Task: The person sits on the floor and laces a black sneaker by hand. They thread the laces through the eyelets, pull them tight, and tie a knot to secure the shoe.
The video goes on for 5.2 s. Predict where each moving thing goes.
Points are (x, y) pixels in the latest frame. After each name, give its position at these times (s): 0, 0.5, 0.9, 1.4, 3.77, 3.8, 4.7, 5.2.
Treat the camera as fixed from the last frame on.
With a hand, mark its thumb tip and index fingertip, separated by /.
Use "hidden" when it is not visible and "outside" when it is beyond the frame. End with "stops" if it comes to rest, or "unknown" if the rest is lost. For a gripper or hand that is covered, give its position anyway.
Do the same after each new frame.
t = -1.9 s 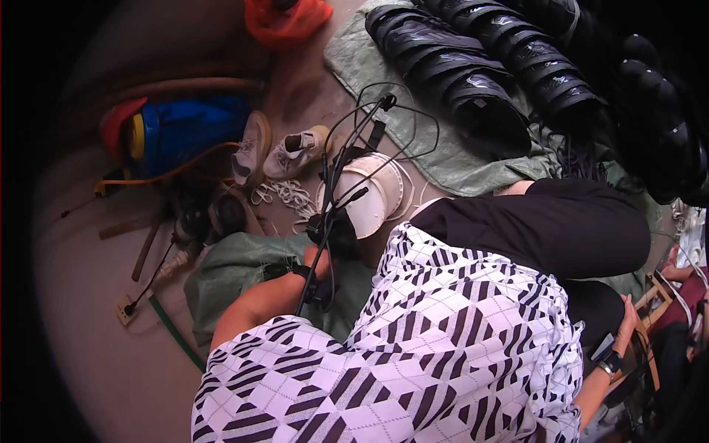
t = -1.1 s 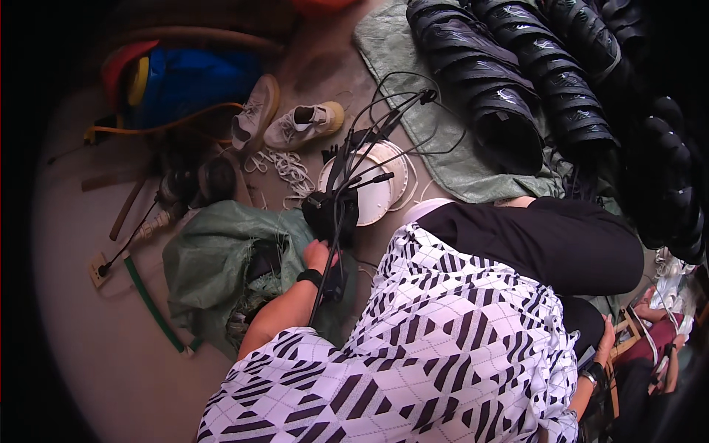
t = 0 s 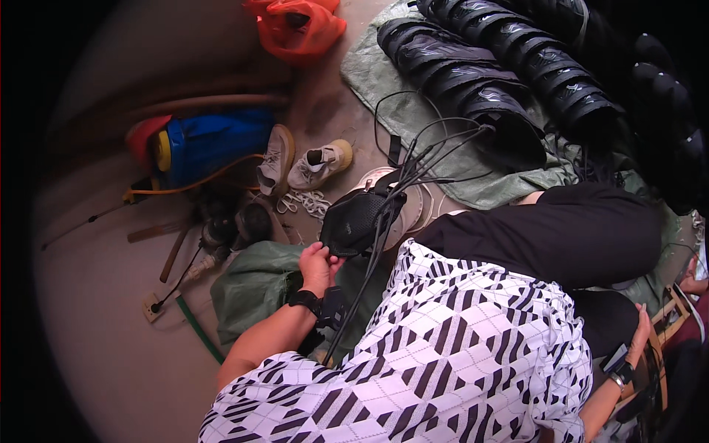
black zippered pouch: (359, 221) (367, 223) (365, 224) (365, 235) hidden hidden hidden hidden
small stack of black sneaker uppers: hidden hidden hidden hidden (625, 265) (625, 265) (613, 263) (666, 359)
left hand: (326, 248)/(320, 242) (345, 242)/(337, 240) (365, 197)/(358, 173) (352, 203)/(351, 200) (551, 247)/(596, 237) (547, 245)/(595, 234) (542, 233)/(591, 224) (623, 268)/(622, 239)
right hand: (645, 307)/(638, 304) (639, 315)/(631, 311) (633, 323)/(627, 317) (632, 328)/(626, 322) (601, 301)/(599, 299) (604, 295)/(603, 294) (618, 280)/(621, 285) (648, 383)/(656, 387)

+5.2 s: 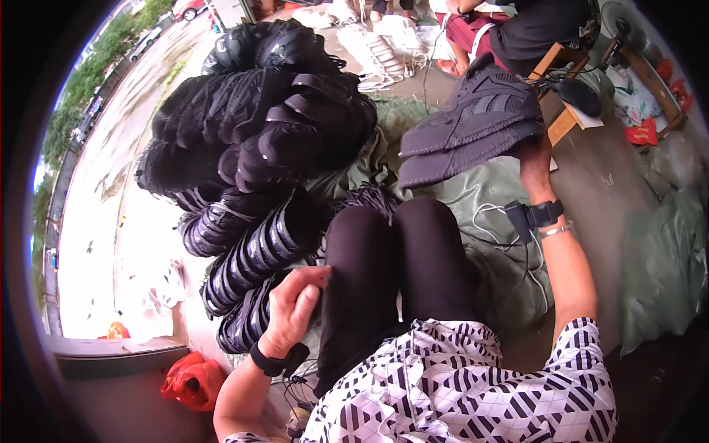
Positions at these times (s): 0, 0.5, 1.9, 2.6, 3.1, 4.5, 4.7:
small stack of black sneaker uppers: (476, 124) (346, 261) (359, 266) (369, 263) (372, 263) (369, 251) (365, 245)
left hand: (317, 287)/(324, 268) (300, 305)/(316, 274) (370, 248)/(368, 190) (364, 252)/(350, 207) (372, 255)/(365, 211) (364, 246)/(330, 197) (369, 268)/(324, 208)
right hand: (518, 131)/(522, 110) (381, 219)/(365, 178) (383, 224)/(390, 220) (389, 226)/(382, 211) (398, 227)/(400, 219) (424, 196)/(413, 194) (445, 222)/(441, 209)

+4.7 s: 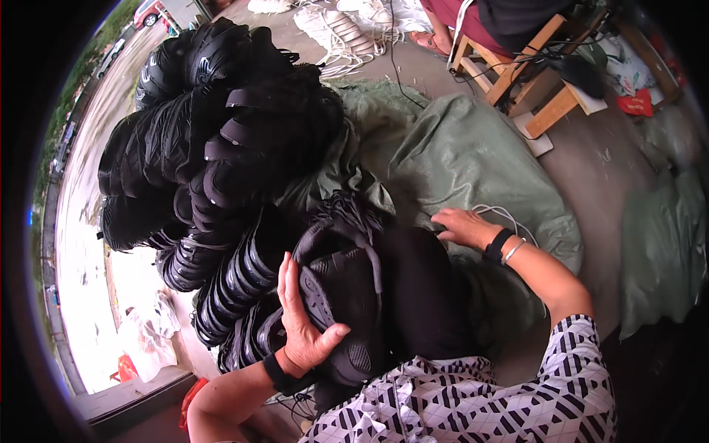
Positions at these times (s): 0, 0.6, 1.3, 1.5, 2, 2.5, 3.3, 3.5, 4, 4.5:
small stack of black sneaker uppers: (341, 297) (312, 297) (335, 318) (342, 323) (335, 304) (335, 313) (318, 368) stops
bundle of black shoelaces: (349, 210) (349, 223) (417, 194) (391, 205) stops
flat black shoelace: hidden hidden hidden hidden hidden (414, 188) (343, 242) (209, 363) (159, 237) (251, 182)
left hand: (349, 331)/(286, 263) (322, 347)/(255, 277) (339, 332)/(282, 263) (350, 327)/(292, 262) (344, 332)/(283, 264) (347, 329)/(285, 262) (293, 307)/(194, 200) (348, 329)/(270, 167) unknown
right hand: (436, 233)/(430, 217) (385, 222)/(376, 222) (458, 154)/(445, 139) (429, 160)/(423, 154) (410, 232)/(417, 210) (415, 157)/(423, 168) unknown

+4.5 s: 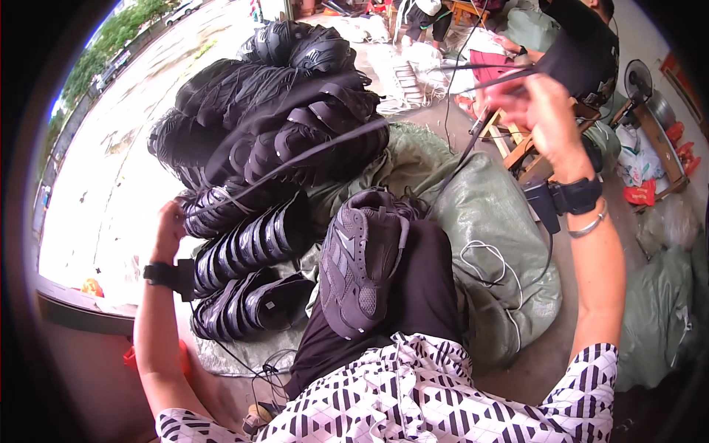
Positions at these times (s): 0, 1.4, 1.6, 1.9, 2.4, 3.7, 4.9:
flat black shoelace: (354, 133) (386, 261) (401, 269) (441, 245) (548, 277) (390, 251) (392, 275)
left hand: (174, 201)/(181, 199) (388, 271)/(381, 266) (380, 275)/(374, 273) (380, 278)/(377, 292) (367, 247)/(368, 212) (350, 283)/(362, 245) (362, 275)/(341, 217)
right hand: (544, 56)/(520, 58) (387, 234)/(368, 251) (406, 260)/(392, 278) (524, 193)/(523, 234) (659, 199)/(663, 182) (381, 222)/(378, 226) (392, 273)/(393, 269)

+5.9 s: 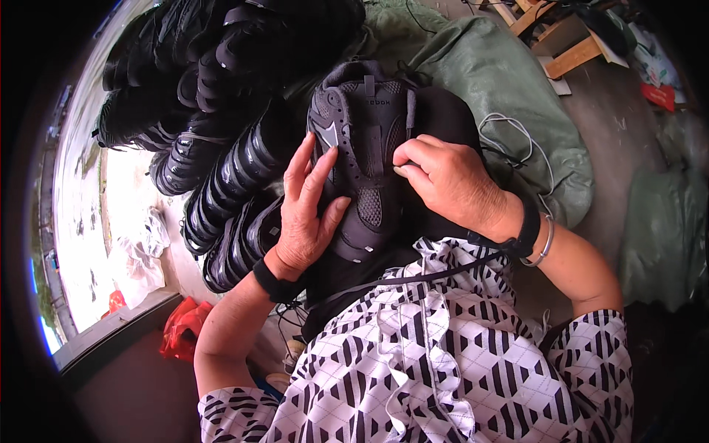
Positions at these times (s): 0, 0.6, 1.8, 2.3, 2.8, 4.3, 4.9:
flat black shoelace: (397, 169) (370, 174) (400, 167) (377, 168) (366, 166) (372, 169) (378, 171)
left hand: (343, 197)/(332, 150) (344, 188)/(355, 163) (348, 184)/(348, 174) (343, 196)/(319, 195) (86, 248)/(92, 245) (108, 250)/(110, 257) (107, 349)/(109, 340)
right hand: (402, 167)/(405, 161) (383, 170)/(385, 170) (434, 172)/(425, 156) (421, 190)/(412, 164) (506, 134)/(519, 154) (637, 189)/(638, 186) (636, 238)/(635, 250)

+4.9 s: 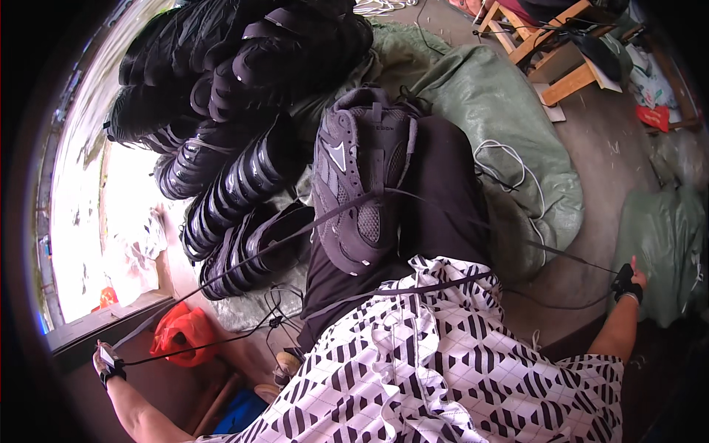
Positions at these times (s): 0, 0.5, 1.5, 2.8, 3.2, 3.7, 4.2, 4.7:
small stack of black sneaker uppers: (361, 179) (361, 179) (358, 177) (358, 170) (360, 170) (357, 169) (357, 167) (360, 162)
flat black shoelace: (379, 193) (372, 191) (396, 182) (400, 189) (404, 189) (400, 176) (398, 187) (394, 185)
left hand: (97, 341)/(100, 333) (224, 189)/(241, 188) (384, 183)/(389, 172) (391, 187)/(389, 181) (394, 187)/(388, 185) (391, 181)/(385, 183) (387, 185)/(383, 176) (385, 189)/(389, 181)
right hand: (628, 260)/(626, 272) (472, 152)/(459, 140) (395, 132)/(407, 137) (410, 194)/(411, 199) (410, 189)/(409, 197) (408, 190)/(411, 190) (405, 190)/(408, 192) (404, 200)/(400, 181)

